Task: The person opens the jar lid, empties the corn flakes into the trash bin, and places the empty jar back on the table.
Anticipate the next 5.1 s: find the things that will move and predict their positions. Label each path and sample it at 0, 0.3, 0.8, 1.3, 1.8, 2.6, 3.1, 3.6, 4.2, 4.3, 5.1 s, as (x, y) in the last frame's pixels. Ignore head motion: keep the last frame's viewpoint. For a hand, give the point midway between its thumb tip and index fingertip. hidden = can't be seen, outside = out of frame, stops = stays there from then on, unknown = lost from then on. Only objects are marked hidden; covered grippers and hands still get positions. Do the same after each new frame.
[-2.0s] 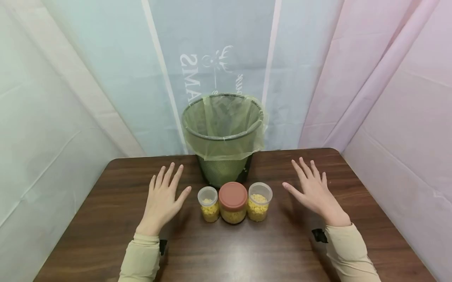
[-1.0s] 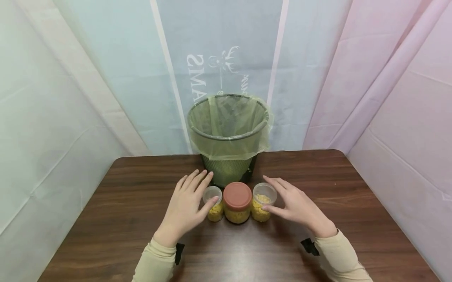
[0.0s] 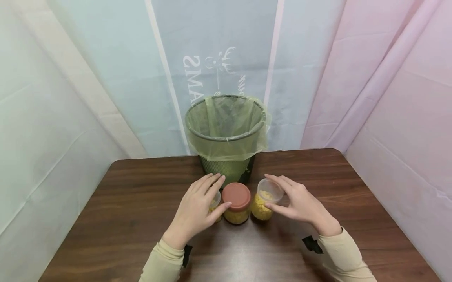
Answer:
tall clear plastic jar of corn flakes: (266, 201) (269, 200) (271, 195) (270, 192) (263, 191) (258, 190) (254, 189) (250, 188) (250, 190) (250, 190) (246, 192)
clear plastic jar lid: (270, 190) (275, 188) (278, 184) (281, 181) (280, 182) (277, 181) (273, 180) (269, 179) (270, 179) (270, 179) (266, 180)
left hand: (230, 191) (235, 190) (243, 189) (251, 191) (256, 196) (256, 195) (252, 193) (247, 193) (247, 193) (247, 193) (247, 200)
right hand: (270, 192) (274, 190) (277, 185) (279, 182) (277, 181) (274, 181) (269, 177) (273, 166) (267, 172) (267, 172) (265, 175)

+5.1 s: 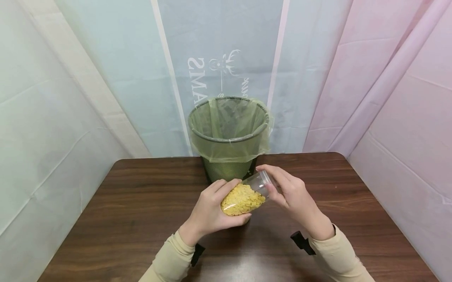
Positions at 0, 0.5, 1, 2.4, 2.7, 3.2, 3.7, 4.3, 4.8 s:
right hand: (267, 177) (268, 181) (271, 179) (269, 178) (270, 180) (273, 187) (275, 178) (268, 172) (267, 176)

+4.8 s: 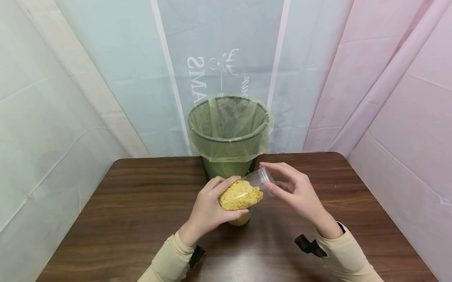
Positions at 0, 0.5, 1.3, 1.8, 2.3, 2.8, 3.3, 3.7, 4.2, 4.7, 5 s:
tall clear plastic jar of corn flakes: (244, 190) (246, 192) (244, 192) (243, 189) (244, 192) (246, 196) (246, 196) (245, 194) (233, 190) (224, 189) (217, 189)
clear plastic jar lid: (267, 180) (269, 183) (266, 181) (266, 178) (267, 182) (269, 185) (271, 182) (277, 179) (284, 177) (289, 173) (291, 171)
left hand: (247, 197) (248, 201) (247, 199) (245, 196) (246, 200) (248, 203) (248, 204) (246, 205) (235, 203) (227, 200) (220, 201)
right hand: (268, 176) (270, 182) (273, 173) (264, 176) (266, 182) (270, 188) (273, 183) (279, 181) (285, 178) (290, 174) (292, 171)

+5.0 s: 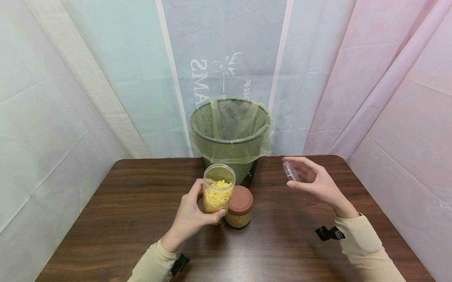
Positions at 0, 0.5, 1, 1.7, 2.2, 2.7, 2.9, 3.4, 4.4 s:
tall clear plastic jar of corn flakes: (218, 190) (207, 190) (198, 191) (193, 189) stops
clear plastic jar lid: (292, 172) (294, 169) (298, 168) (297, 165) stops
left hand: (222, 202) (212, 200) (203, 200) (200, 198) (199, 196) (201, 197) stops
right hand: (293, 173) (297, 169) (300, 168) (299, 164) stops

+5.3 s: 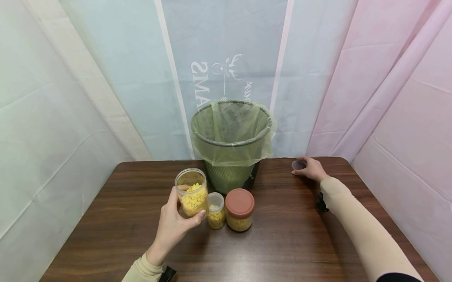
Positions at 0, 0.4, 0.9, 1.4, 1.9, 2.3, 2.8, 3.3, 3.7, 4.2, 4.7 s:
tall clear plastic jar of corn flakes: (192, 193) (192, 192) (190, 188) (193, 183) (197, 174) (198, 165) (200, 159) (200, 157) (197, 153) (196, 144) (196, 133)
left hand: (199, 202) (200, 201) (197, 197) (201, 191) (204, 183) (205, 174) (206, 168) (206, 164) (202, 161) (197, 150) (194, 138)
right hand: (301, 166) (300, 164) (302, 158) (302, 154) (300, 153) (293, 148) (283, 136) (272, 131) stops

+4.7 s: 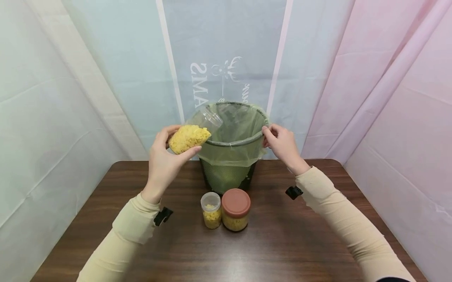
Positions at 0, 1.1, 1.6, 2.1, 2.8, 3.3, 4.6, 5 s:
tall clear plastic jar of corn flakes: (195, 132) (193, 122) (196, 120) (199, 122) stops
left hand: (194, 137) (188, 122) (187, 122) (190, 123) stops

